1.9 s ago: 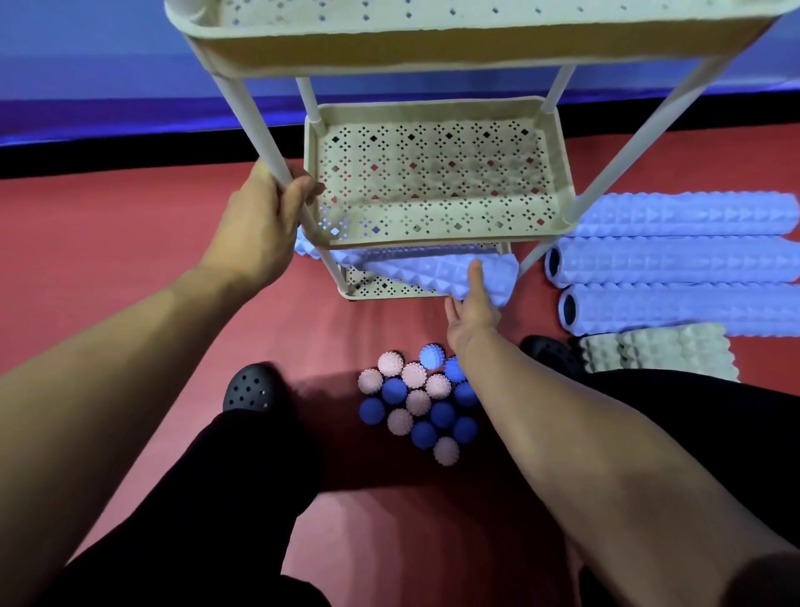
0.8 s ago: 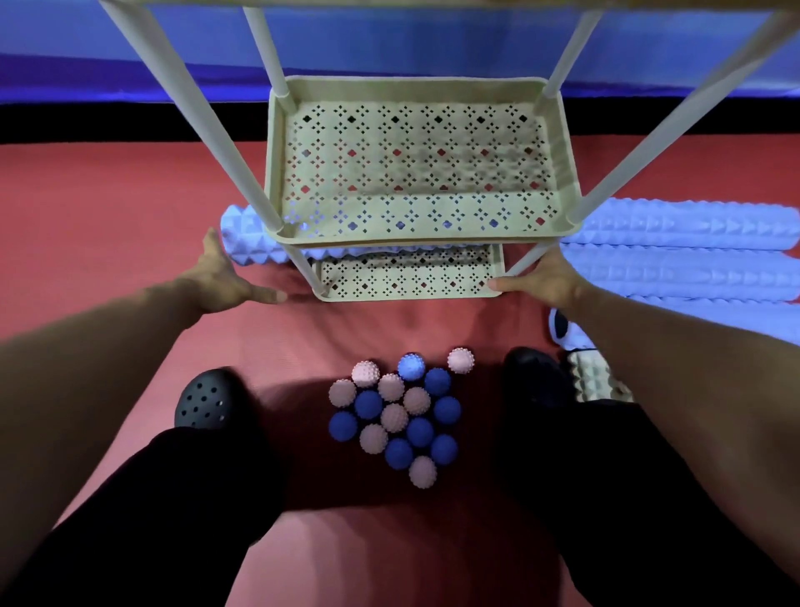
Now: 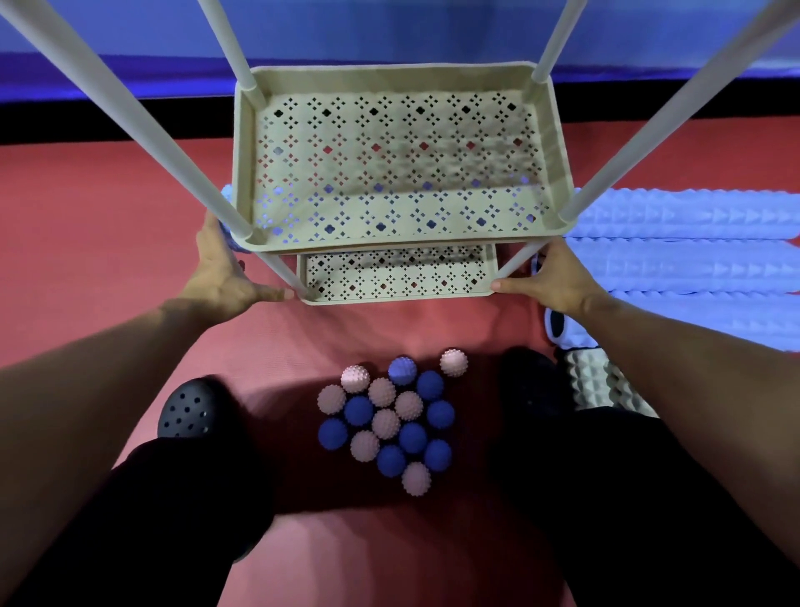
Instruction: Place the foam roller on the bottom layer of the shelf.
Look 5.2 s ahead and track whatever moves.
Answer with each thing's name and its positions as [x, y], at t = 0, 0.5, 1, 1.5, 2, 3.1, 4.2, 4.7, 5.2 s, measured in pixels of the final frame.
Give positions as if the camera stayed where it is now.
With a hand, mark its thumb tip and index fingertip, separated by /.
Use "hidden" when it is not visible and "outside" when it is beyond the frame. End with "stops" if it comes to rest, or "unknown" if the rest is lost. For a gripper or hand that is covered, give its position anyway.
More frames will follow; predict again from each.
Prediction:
long blue foam roller: [388, 223] [402, 227] [400, 236] stops
long blue foam roller: [694, 315] [694, 315] [710, 316] [701, 316] [729, 315] hidden hidden outside [465, 465]
left hand: [301, 299]/[242, 218] [322, 308]/[285, 255] [461, 330]/[425, 310] [515, 339]/[483, 325] [514, 326]/[479, 310] outside unknown
right hand: [493, 290]/[512, 243] [533, 309]/[547, 223] [604, 337]/[591, 298] [572, 349]/[574, 289] [598, 324]/[612, 282] unknown

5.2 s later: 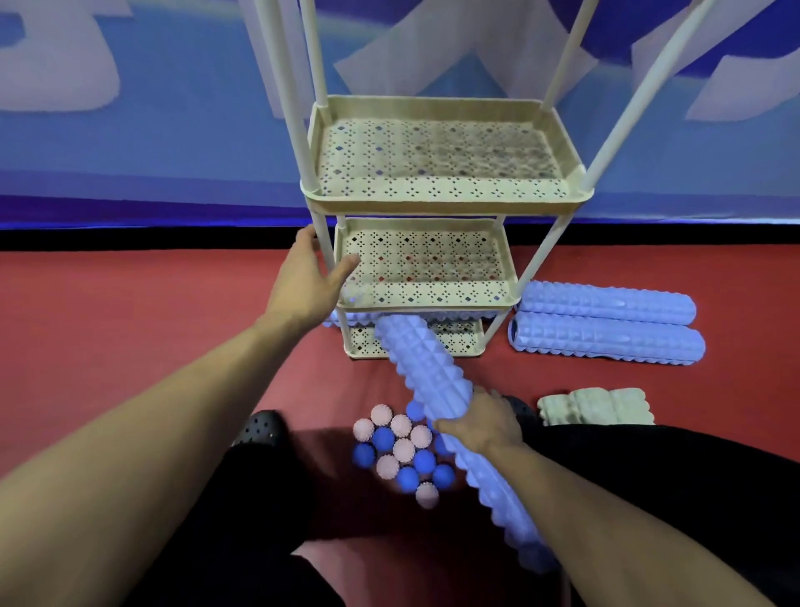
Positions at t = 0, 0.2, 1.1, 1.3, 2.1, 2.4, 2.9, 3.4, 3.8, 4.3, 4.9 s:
long blue foam roller: [460, 426] [444, 391] [414, 329] [412, 329] [417, 327] [407, 322] [396, 318] [411, 320] [403, 311] stops
long blue foam roller: [606, 339] [606, 339] [606, 339] [606, 339] [606, 339] [606, 339] [606, 339] [606, 339] [606, 339] [600, 341] [603, 377]
left hand: [357, 253]/[329, 233] [338, 240]/[333, 245] [333, 239]/[336, 246] [339, 238]/[340, 244] [336, 238]/[335, 242] [333, 240]/[332, 242] [321, 239]/[317, 242] [323, 238]/[320, 244] [364, 316]/[349, 322] [527, 323]/[508, 335] [528, 342]/[512, 353]
right hand: [434, 420]/[463, 400] [421, 387]/[446, 366] [384, 330]/[403, 323] [398, 341]/[418, 321] [425, 341]/[440, 321] [410, 328]/[417, 316] [435, 318]/[435, 308] [433, 334]/[452, 310] [491, 364]/[491, 340] [561, 351]/[561, 317] [551, 378]/[546, 343]

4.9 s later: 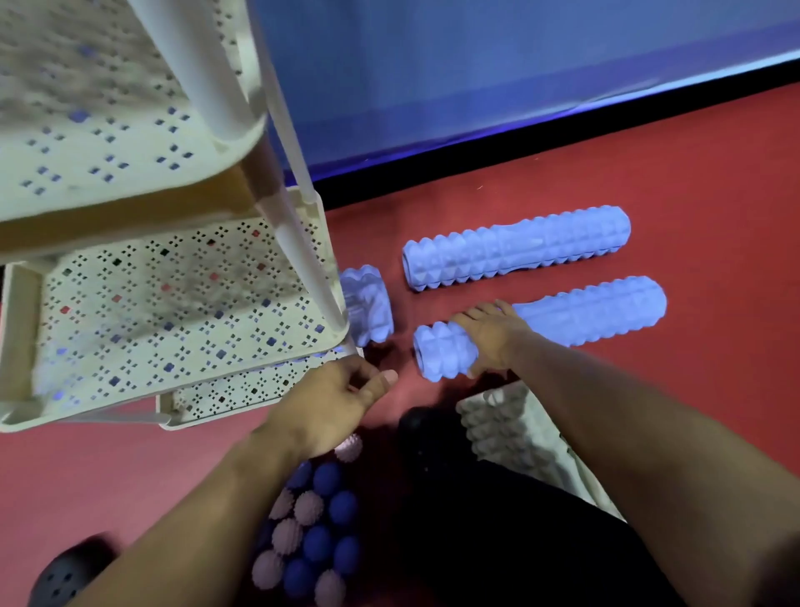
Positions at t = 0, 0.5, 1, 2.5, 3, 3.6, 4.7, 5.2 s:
long blue foam roller: [540, 327] [539, 302] [589, 291] outside outside [315, 418] [131, 273] [193, 257]
left hand: [393, 372]/[379, 390] [360, 406]/[338, 422] outside/[222, 578] unknown
right hand: [467, 373]/[454, 323] [478, 322]/[484, 272] [618, 350]/[793, 205] unknown

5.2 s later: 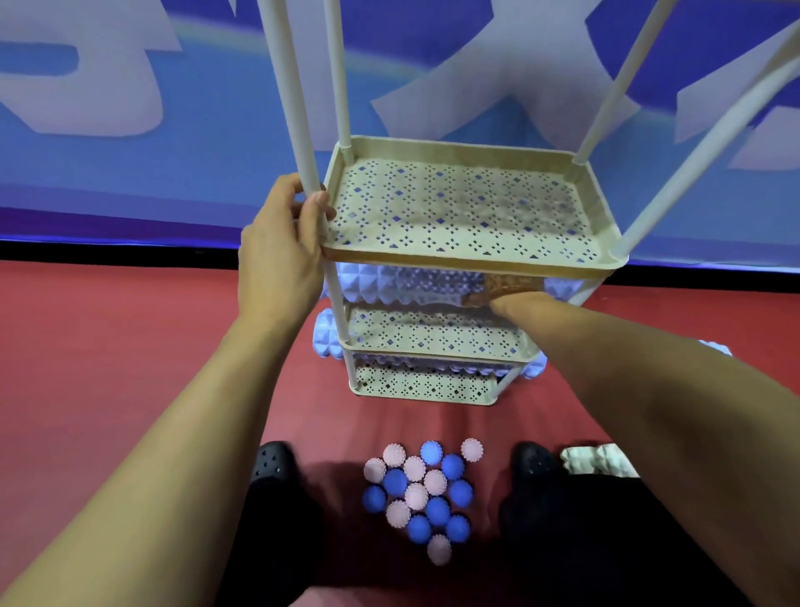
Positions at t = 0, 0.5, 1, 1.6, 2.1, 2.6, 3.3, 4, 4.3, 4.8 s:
long blue foam roller: [424, 283] [447, 285] [444, 272] stops
long blue foam roller: [712, 347] [712, 347] [712, 347] [712, 347] [642, 352] [656, 376] outside [585, 488] [510, 471] [524, 442]

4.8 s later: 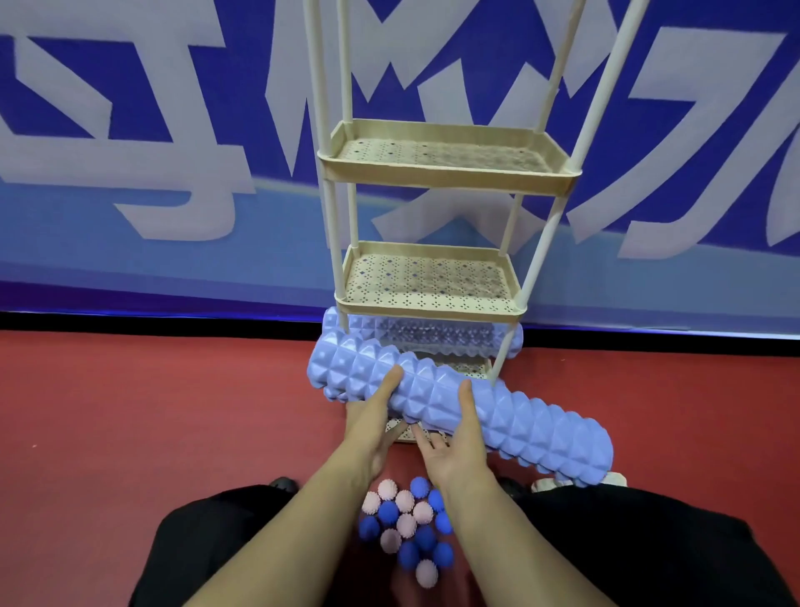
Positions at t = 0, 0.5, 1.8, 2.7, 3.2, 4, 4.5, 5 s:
long blue foam roller: [456, 407] [490, 404] [392, 331] [391, 331] [392, 333] [431, 336] [426, 342] [426, 342]
left hand: [405, 372]/[398, 372] [354, 298]/[332, 289] [348, 283]/[342, 282] [303, 310]/[292, 284] [311, 336]/[293, 318] [358, 356]/[346, 314] [367, 363]/[333, 355] [531, 384]/[512, 371]
right hand: [457, 380]/[443, 390] [477, 372]/[482, 381] [375, 328]/[380, 327] [430, 363]/[458, 370] [472, 366]/[493, 342] [504, 365]/[530, 329] [524, 369]/[540, 340] [595, 505]/[615, 493]

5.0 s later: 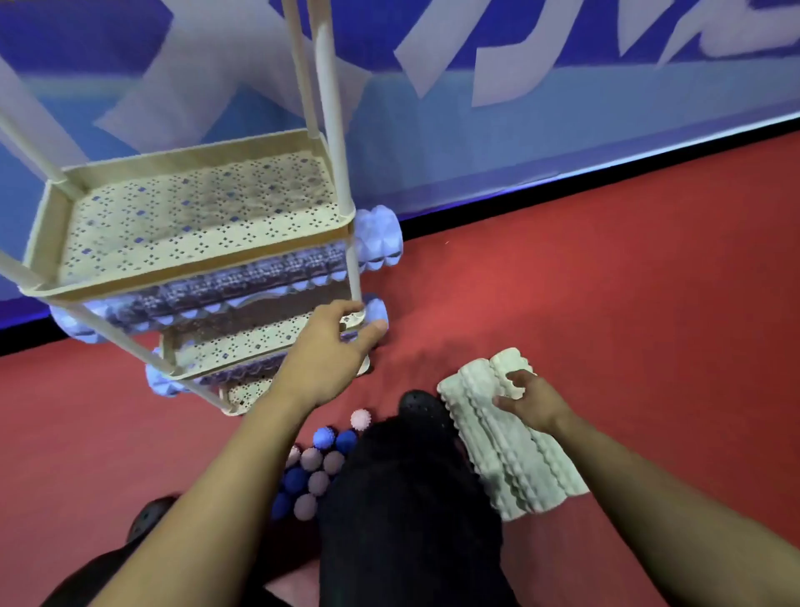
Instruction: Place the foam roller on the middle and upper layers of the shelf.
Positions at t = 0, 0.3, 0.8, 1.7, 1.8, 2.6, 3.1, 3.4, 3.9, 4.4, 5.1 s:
short white foam roller: [506, 432] [505, 430] [502, 421] [262, 267] [209, 273] [272, 244] [266, 181] [271, 170] [261, 176] [219, 171] [219, 171]
short white foam roller: [550, 432] [550, 432] [550, 432] [550, 432] [550, 432] [550, 432] [550, 432] [550, 432] [550, 432] [550, 432] [544, 412]
left hand: [384, 318]/[363, 303] [426, 320]/[412, 311] [421, 322]/[404, 311] outside outside outside [71, 311]/[47, 287] [111, 303]/[72, 276] [164, 286]/[122, 258] [340, 292]/[312, 254] [490, 318]/[470, 288]
right hand: [492, 404]/[510, 379] [481, 428]/[513, 412] [480, 416]/[513, 401] [160, 287]/[221, 275] [46, 344]/[132, 344] [140, 341]/[119, 209] [150, 227]/[154, 144] [192, 205]/[169, 124] [187, 195]/[184, 148] [427, 294]/[428, 259] [518, 408]/[544, 397]

